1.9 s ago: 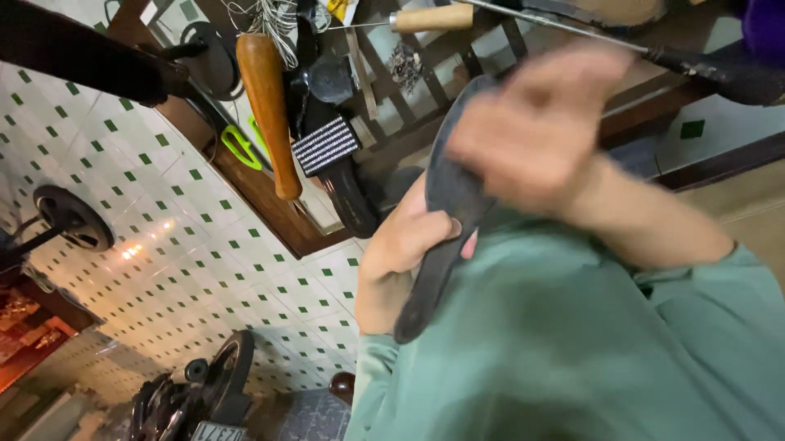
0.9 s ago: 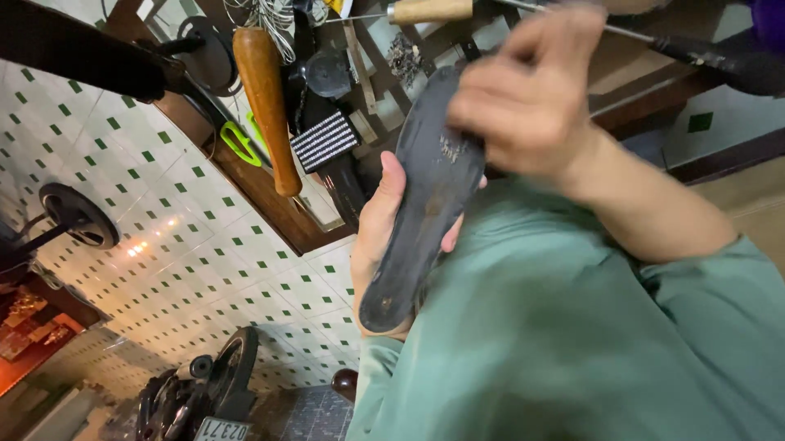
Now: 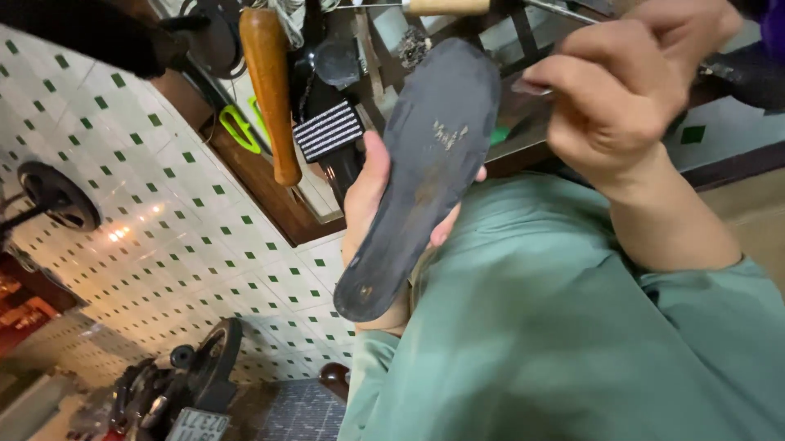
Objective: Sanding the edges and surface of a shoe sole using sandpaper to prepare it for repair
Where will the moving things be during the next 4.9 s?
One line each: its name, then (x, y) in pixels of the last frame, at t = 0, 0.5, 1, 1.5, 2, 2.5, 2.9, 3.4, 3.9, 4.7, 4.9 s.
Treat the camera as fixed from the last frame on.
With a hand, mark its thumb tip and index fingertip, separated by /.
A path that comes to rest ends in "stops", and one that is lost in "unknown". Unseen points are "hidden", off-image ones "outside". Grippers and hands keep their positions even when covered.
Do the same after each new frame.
black shoe sole: (424, 181) (435, 174) (433, 175) (439, 173) (458, 160) (471, 161) (462, 169) (453, 168) (464, 166) (479, 163) (466, 158)
folded reddish sandpaper: (532, 89) (547, 88) (499, 64) (516, 54) (543, 49) (578, 35) (601, 26) (575, 32) (537, 39) (562, 47) (526, 98)
left hand: (370, 135)/(474, 143) (387, 120)/(490, 146) (398, 118)/(475, 171) (406, 124)/(498, 149) (430, 106)/(514, 153) (430, 111)/(528, 151) (405, 120)/(515, 139) (428, 108)/(504, 123) (486, 198)/(489, 189) (484, 197)/(509, 157) (481, 203)/(496, 181)
right hand: (602, 59)/(533, 71) (589, 71)/(544, 76) (484, 147)/(466, 132) (501, 134)/(468, 120) (522, 129)/(497, 109) unknown

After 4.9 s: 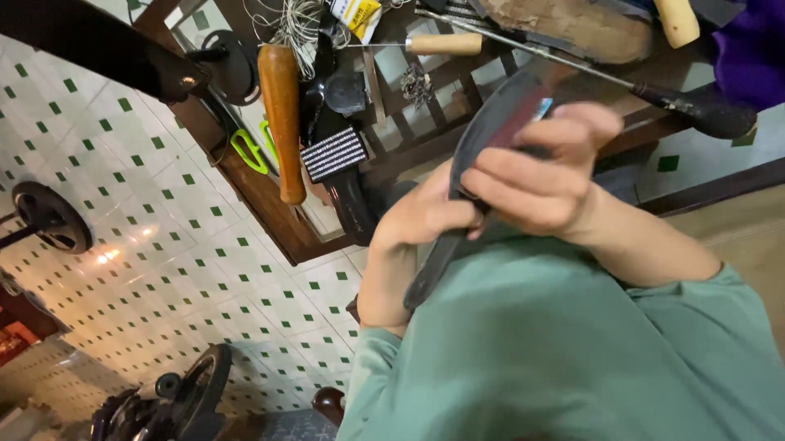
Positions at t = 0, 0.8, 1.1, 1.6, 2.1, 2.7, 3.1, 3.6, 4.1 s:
folded reddish sandpaper: (513, 126) (550, 99) (559, 110) (546, 120) (543, 120) stops
left hand: (476, 219)/(489, 199) (459, 220)/(491, 182) (448, 190)/(489, 179) (445, 181)/(489, 179) (448, 180)/(490, 174) (449, 181)/(495, 183) stops
right hand: (509, 171)/(476, 161) (604, 87)/(550, 84) (606, 97)/(552, 98) (586, 98)/(542, 110) (591, 101)/(539, 111) (588, 100)/(537, 113) (585, 99)/(534, 113) (580, 99)/(536, 112) (572, 97)/(535, 113)

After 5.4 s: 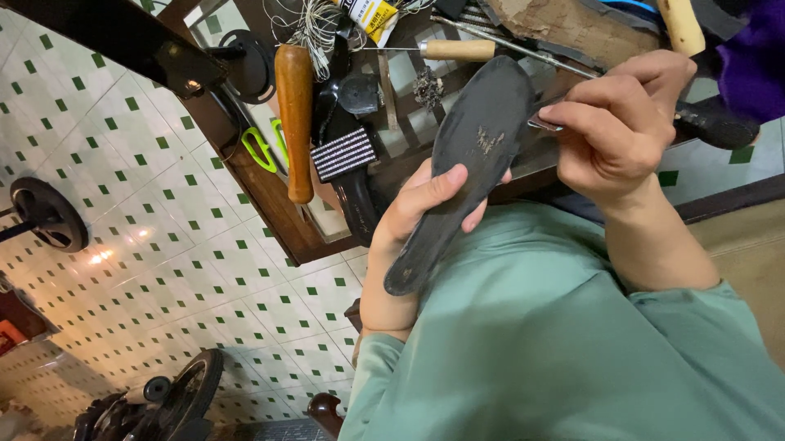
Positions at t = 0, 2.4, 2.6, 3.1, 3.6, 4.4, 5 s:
black shoe sole: (472, 175) (461, 172) (459, 173) (456, 178) (459, 184) (447, 181) (461, 178)
folded reddish sandpaper: (548, 119) (549, 44) (541, 46) (530, 72) (521, 94) hidden hidden
left hand: (466, 170)/(506, 176) (426, 142)/(513, 188) (426, 143)/(497, 193) (427, 149)/(481, 202) (424, 158)/(496, 203) (420, 142)/(490, 167) (431, 139)/(483, 186)
right hand: (591, 93)/(545, 111) (501, 113)/(511, 85) (490, 132)/(496, 93) (468, 184)/(474, 148) (476, 196)/(480, 150) (485, 110)/(464, 108) (479, 124)/(472, 123)

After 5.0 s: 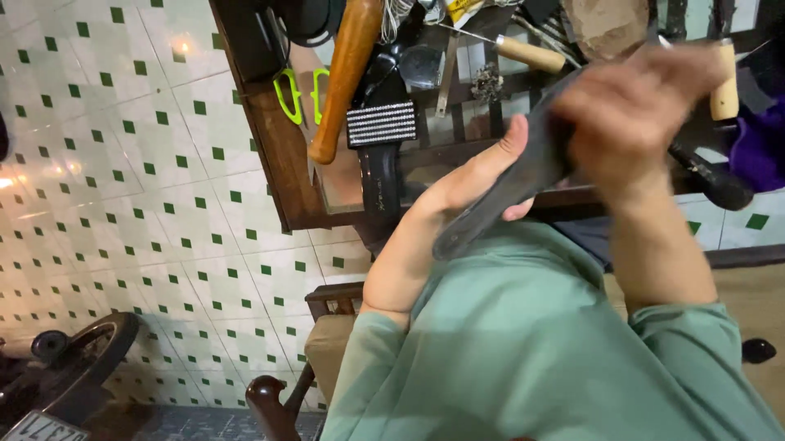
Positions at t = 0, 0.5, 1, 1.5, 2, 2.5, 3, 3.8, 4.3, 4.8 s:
black shoe sole: (531, 162) (528, 161) (530, 157) (526, 150) (536, 149) (508, 138) (516, 118) (519, 112) (517, 110) (508, 122)
folded reddish sandpaper: hidden hidden hidden hidden hidden (607, 60) (523, 119) (541, 108) (563, 88) (525, 123)
left hand: (519, 114)/(546, 176) (513, 114)/(535, 187) (519, 107)/(561, 168) (514, 102)/(558, 173) (525, 119)/(559, 154) (489, 94)/(548, 131) (503, 88)/(533, 140) (496, 81)/(519, 111) (506, 77)/(528, 108) (493, 91)/(523, 124)
right hand: (573, 111)/(550, 114) (563, 168)/(540, 121) (554, 171)/(542, 115) (549, 155)/(540, 110) (596, 109)/(600, 83) (599, 91)/(559, 85) (505, 158)/(482, 148) (512, 146)/(481, 143) (524, 125)/(502, 130) (509, 154)/(491, 154)

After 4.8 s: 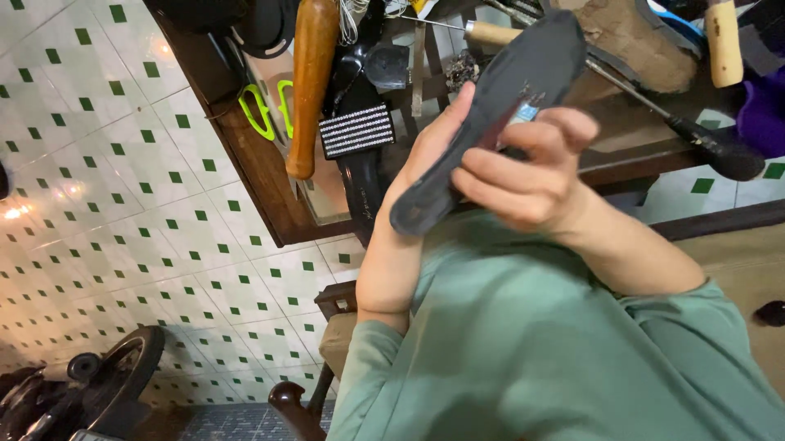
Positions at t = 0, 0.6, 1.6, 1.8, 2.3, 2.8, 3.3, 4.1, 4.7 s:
black shoe sole: (488, 123) (492, 125) (502, 131) (502, 133) (499, 131) (510, 136) (512, 139) (523, 138) (505, 139)
folded reddish sandpaper: (503, 129) (543, 110) hidden hidden (562, 106) (599, 79) (633, 104) (623, 113) (609, 110)
left hand: (467, 92)/(505, 122) (472, 93)/(512, 123) (477, 95)/(530, 134) (480, 98)/(535, 152) (482, 92)/(528, 143) (479, 105)/(538, 135) (479, 110)/(541, 131) (495, 111)/(551, 136) (475, 114)/(529, 140)
right hand: (488, 165)/(471, 163) (515, 147)/(496, 148) (588, 86)/(573, 73) (544, 99)/(548, 96) (519, 159)/(525, 123) (624, 80)/(597, 64) (641, 88)/(626, 91) (637, 94)/(634, 86) (613, 104)/(615, 95)

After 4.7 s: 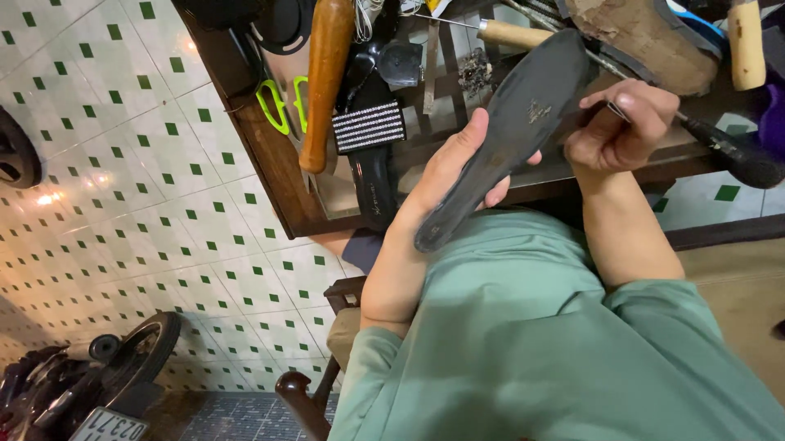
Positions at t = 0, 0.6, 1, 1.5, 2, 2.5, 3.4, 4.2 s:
black shoe sole: (509, 138) (505, 129) (507, 124) (509, 114) (509, 101) (498, 116) stops
folded reddish sandpaper: (616, 111) (592, 97) (583, 93) (582, 91) (578, 92) (584, 73) (575, 67) (582, 49)
left hand: (480, 113)/(534, 140) (473, 104)/(533, 127) (476, 100)/(540, 135) (481, 84)/(539, 108) (476, 71)/(543, 97) (466, 92)/(534, 131) (460, 93)/(527, 132) (464, 103)/(532, 131)
right hand: (620, 106)/(621, 97) (595, 95)/(593, 87) (584, 99)/(588, 84) (584, 96)/(585, 83) (580, 103)/(581, 80) (587, 86)/(587, 69) (579, 78)/(576, 61) (584, 61)/(600, 33)

